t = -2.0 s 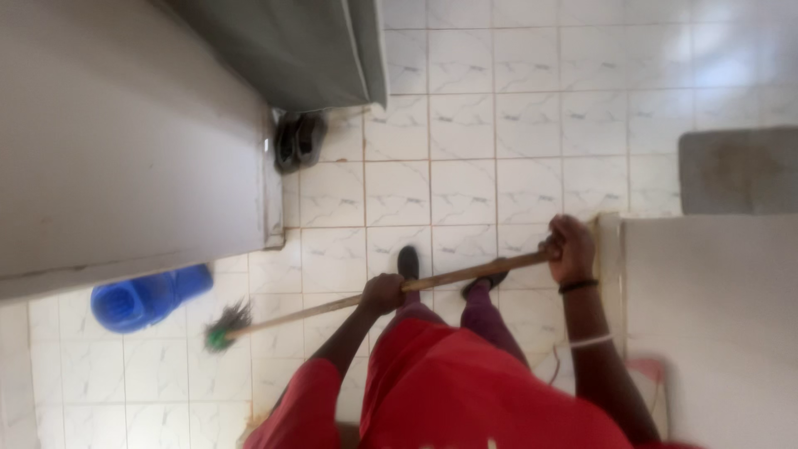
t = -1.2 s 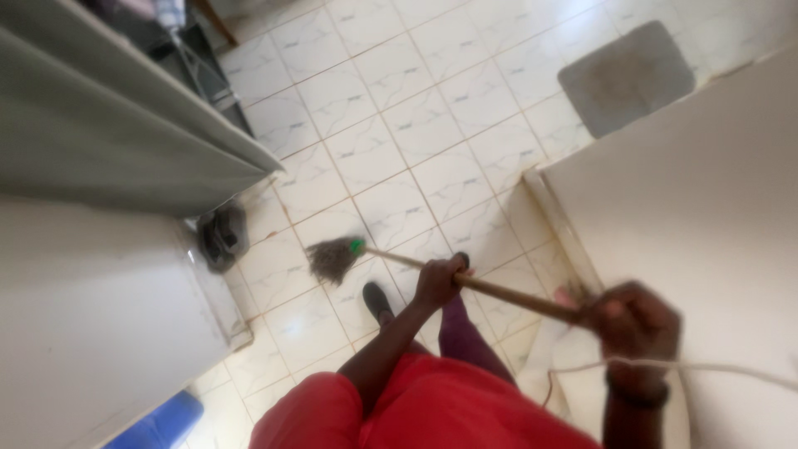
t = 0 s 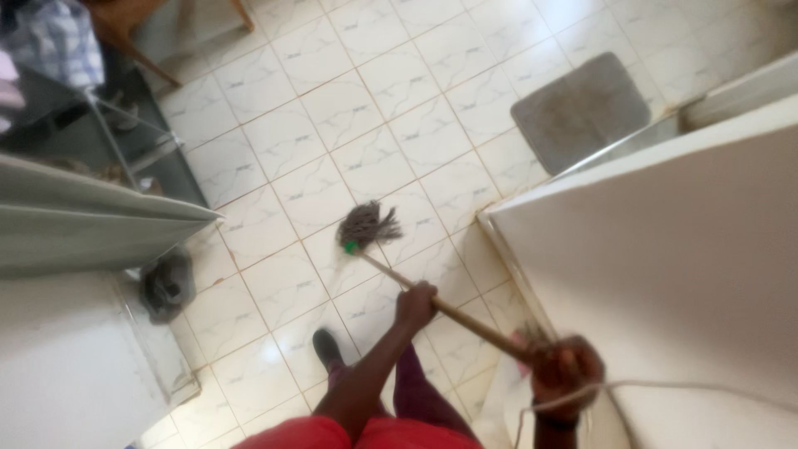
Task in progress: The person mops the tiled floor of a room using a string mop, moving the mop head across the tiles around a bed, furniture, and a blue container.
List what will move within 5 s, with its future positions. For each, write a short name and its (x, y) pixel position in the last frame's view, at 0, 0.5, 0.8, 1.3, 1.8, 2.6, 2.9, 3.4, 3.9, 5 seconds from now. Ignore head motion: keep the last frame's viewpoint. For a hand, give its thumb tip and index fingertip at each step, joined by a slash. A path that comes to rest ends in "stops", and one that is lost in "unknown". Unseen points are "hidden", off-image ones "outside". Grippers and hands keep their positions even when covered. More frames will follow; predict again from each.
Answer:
string mop with wooden handle: (399, 278) (374, 242) (442, 213) (498, 222) (502, 197) (449, 259) (371, 305) (229, 399) (272, 339) (196, 368)
left hand: (435, 300)/(434, 299) (400, 264)/(396, 255) (459, 248)/(458, 243) (507, 261)/(509, 257) (504, 235)/(505, 231) (473, 290)/(471, 283) (423, 318)/(423, 310) (300, 379)/(298, 377) (355, 334)/(349, 331) (280, 347)/(274, 347)
right hand: (568, 357)/(555, 355) (510, 314)/(504, 324) (572, 336)/(556, 353) (586, 349)/(568, 361) (525, 307)/(525, 320) (575, 320)/(558, 337) (510, 335)/(500, 354) (324, 357)/(324, 373) outside (282, 371)/(280, 379)

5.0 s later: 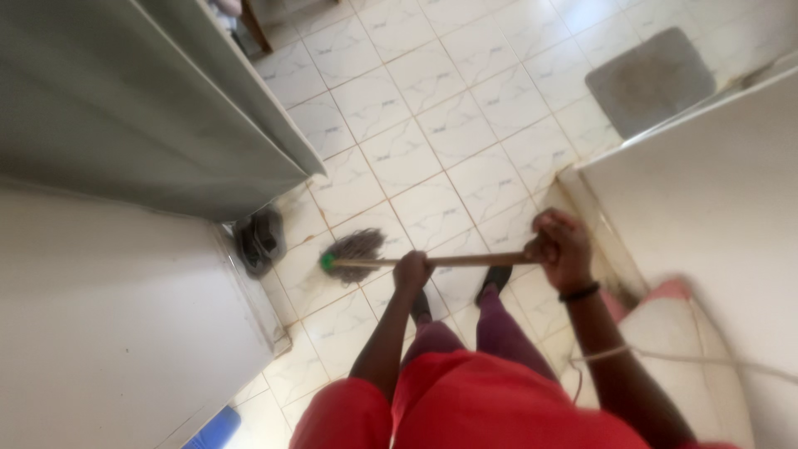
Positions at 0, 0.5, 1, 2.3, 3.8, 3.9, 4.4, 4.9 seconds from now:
string mop with wooden handle: (388, 262) (404, 309) (543, 269) (526, 340) (529, 356) (536, 342) (520, 352) (487, 374)
left hand: (432, 263)/(425, 264) (438, 316)/(433, 315) (546, 299)/(544, 289) (562, 343)/(555, 337) (558, 360)/(556, 356) (559, 348)/(559, 346) (545, 352)/(543, 347) (508, 364)/(507, 358)
right hand: (548, 218)/(539, 229) (545, 305)/(540, 320) (713, 367)/(701, 381) outside outside outside outside (686, 432)/(677, 447)

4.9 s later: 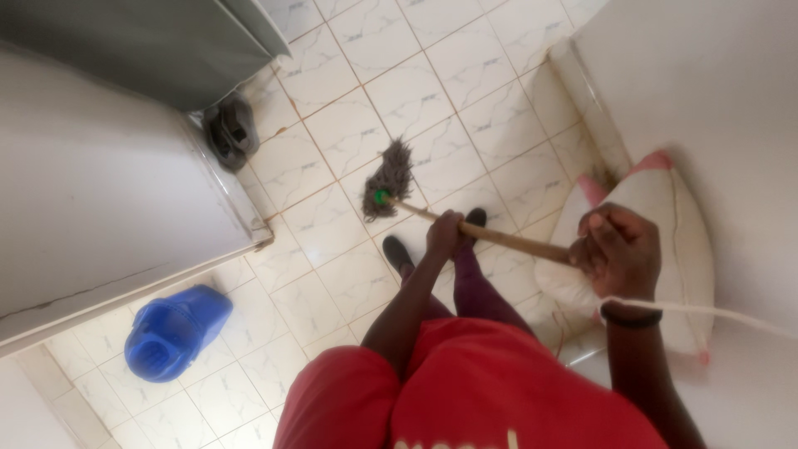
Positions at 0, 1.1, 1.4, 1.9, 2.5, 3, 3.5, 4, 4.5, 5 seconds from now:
string mop with wooden handle: (429, 216) (461, 215) (436, 226) (370, 245) (285, 322) (336, 346) (353, 321) (447, 241) (491, 158) (446, 170)
left hand: (464, 226)/(464, 221) (521, 232)/(516, 226) (502, 233)/(497, 230) (433, 239)/(428, 236) (337, 285)/(336, 286) (384, 306)/(377, 304) (417, 293)/(409, 293) (520, 262)/(509, 255) (527, 193)/(524, 187) (477, 197)/(473, 191)
right hand: (596, 213)/(587, 231) (631, 262)/(632, 258) (638, 230)/(636, 244) (557, 213)/(547, 236) (361, 246)/(366, 255) (516, 144)/(525, 161) (612, 185)/(600, 177) (734, 264)/(714, 265) (652, 258)/(644, 273) (623, 201)/(623, 206)

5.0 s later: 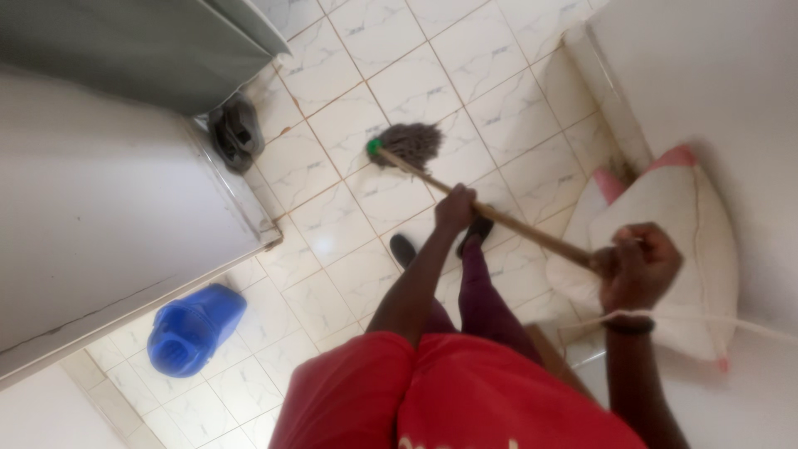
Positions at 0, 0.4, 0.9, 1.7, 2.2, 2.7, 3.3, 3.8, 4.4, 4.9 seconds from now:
string mop with wooden handle: (440, 186) (430, 194) (524, 173) (458, 246) (358, 290) (311, 356) (324, 341) (382, 241) (305, 226) (322, 271)
left hand: (477, 207)/(473, 201) (460, 216)/(458, 212) (544, 215)/(543, 207) (507, 268)/(507, 265) (415, 286)/(413, 282) (363, 324)/(361, 324) (384, 307)/(385, 311) (446, 236)/(446, 236) (357, 218)/(357, 218) (372, 264)/(370, 260)
right hand: (621, 232)/(621, 239) (591, 242)/(589, 252) (666, 285)/(658, 299) (727, 318)/(702, 325) (507, 262)/(506, 260) (444, 232)/(447, 236) (518, 214)/(524, 224) (544, 301)/(544, 311) (395, 295)/(406, 292) (434, 301)/(439, 310)

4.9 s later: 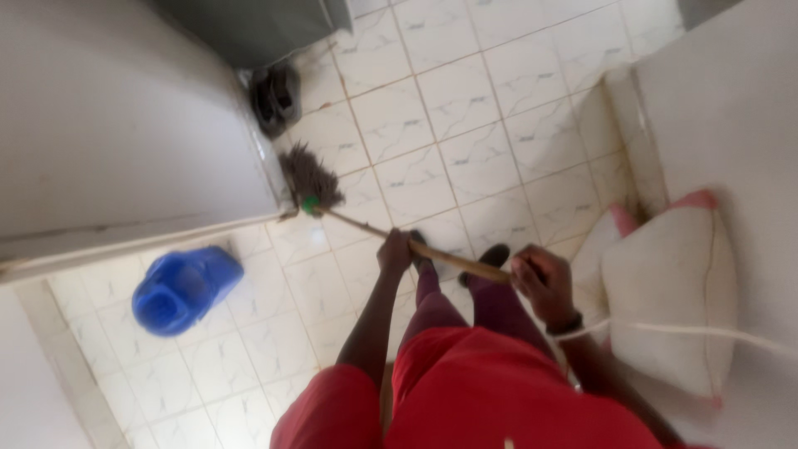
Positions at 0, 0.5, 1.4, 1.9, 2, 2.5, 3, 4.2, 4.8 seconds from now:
string mop with wooden handle: (377, 232) (491, 216) (680, 240) (608, 242) (578, 242) (443, 248) (471, 248) (547, 284) (450, 256)
left hand: (411, 242)/(410, 238) (503, 246)/(502, 241) (634, 286)/(631, 281) (591, 291)/(587, 286) (574, 289)/(570, 285) (479, 284)/(472, 277) (498, 283)/(495, 273) (540, 334)/(535, 327) (446, 291)/(448, 289)
right hand: (517, 263)/(515, 275) (671, 303)/(660, 316) outside outside outside (651, 315)/(641, 318) (665, 354)/(650, 360) outside (559, 408)/(553, 411)

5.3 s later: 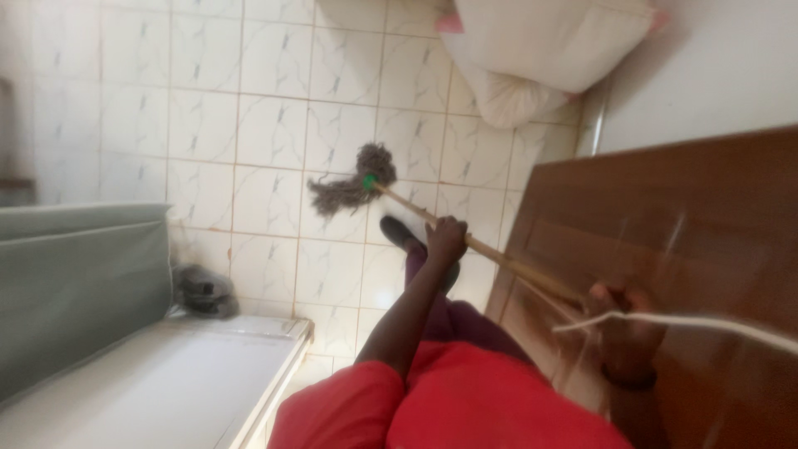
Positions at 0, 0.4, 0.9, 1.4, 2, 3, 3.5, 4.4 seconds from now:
string mop with wooden handle: (425, 216) (513, 217) (501, 266) (450, 288) (322, 338) (334, 378) (294, 326) (367, 336)
left hand: (466, 235)/(463, 234) (530, 253)/(529, 245) (533, 292)/(534, 280) (505, 294)/(502, 289) (386, 301)/(385, 300) (396, 341)/(393, 340) (352, 295)/(351, 294) (416, 330)/(415, 322)
right hand: (595, 293)/(599, 298) (650, 351)/(647, 359) (693, 378)/(687, 377) (691, 369)/(682, 367) (430, 318)/(434, 328) (443, 340)/(451, 348) (406, 380)/(417, 394) (494, 436)/(499, 437)

